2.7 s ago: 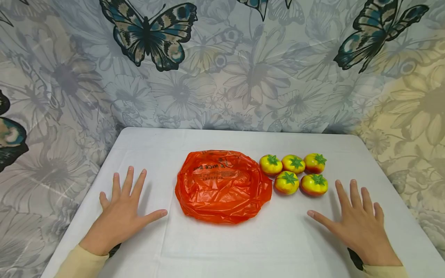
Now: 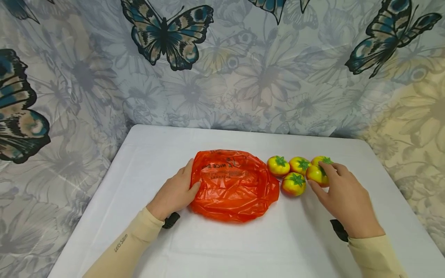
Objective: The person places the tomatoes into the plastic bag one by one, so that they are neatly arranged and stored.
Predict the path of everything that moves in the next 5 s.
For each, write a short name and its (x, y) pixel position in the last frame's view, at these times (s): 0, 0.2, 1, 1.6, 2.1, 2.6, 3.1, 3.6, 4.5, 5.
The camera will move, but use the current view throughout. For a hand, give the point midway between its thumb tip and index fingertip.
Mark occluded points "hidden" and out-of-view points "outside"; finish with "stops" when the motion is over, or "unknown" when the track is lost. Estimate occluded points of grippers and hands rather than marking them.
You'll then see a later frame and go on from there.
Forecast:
yellow-red tomato: (320, 175) (304, 169) (226, 161) (216, 166) (214, 167) stops
right hand: (322, 175) (307, 169) (227, 161) (218, 165) (216, 167) (215, 168) (218, 165) (275, 173) (297, 183) (297, 184)

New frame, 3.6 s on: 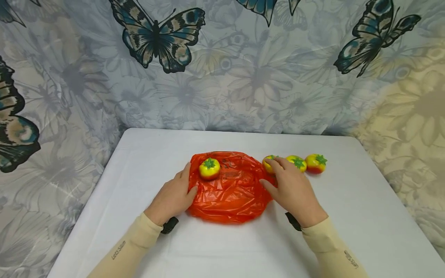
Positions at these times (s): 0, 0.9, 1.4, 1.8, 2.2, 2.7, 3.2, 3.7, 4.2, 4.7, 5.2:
yellow-red tomato: (289, 183) (289, 183) (289, 183) (292, 179) (286, 168) (254, 160) (230, 161) (230, 166) stops
right hand: (270, 172) (292, 181) (292, 182) (295, 178) (288, 168) (257, 159) (233, 161) (232, 165) stops

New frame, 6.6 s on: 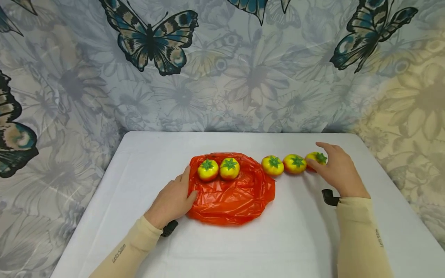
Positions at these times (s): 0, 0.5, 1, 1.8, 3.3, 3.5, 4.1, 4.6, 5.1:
yellow-red tomato: (316, 162) (316, 161) (316, 161) (320, 156) (215, 186) (208, 190) stops
right hand: (319, 152) (323, 157) (321, 159) (326, 153) (217, 188) (209, 192) stops

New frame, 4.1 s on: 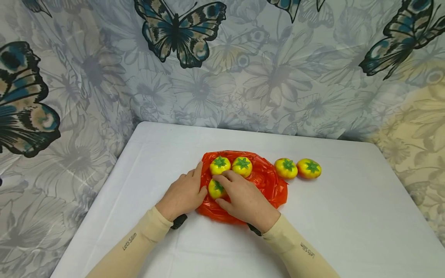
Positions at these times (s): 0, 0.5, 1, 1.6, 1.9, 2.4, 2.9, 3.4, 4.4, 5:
yellow-red tomato: (309, 169) (309, 169) (309, 169) (309, 169) (309, 169) (309, 168) (309, 167) (311, 165) (283, 167) (256, 180)
right hand: (220, 190) (220, 191) (221, 192) (248, 177) (291, 165) (311, 167) (310, 167) (314, 164) (284, 167) (256, 181)

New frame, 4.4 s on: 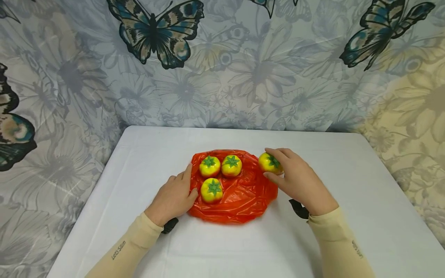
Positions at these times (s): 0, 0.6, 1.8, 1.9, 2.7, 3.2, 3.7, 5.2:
yellow-red tomato: (271, 163) (245, 177) (233, 192) (233, 192) (233, 196) stops
right hand: (272, 163) (246, 178) (234, 193) (233, 194) (234, 198) (238, 191) (277, 157) (281, 159)

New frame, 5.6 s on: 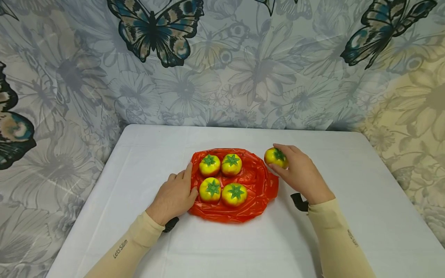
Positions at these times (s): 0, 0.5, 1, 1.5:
yellow-red tomato: (276, 158) (262, 165) (252, 172) (249, 175)
right hand: (279, 157) (264, 164) (253, 172) (251, 175)

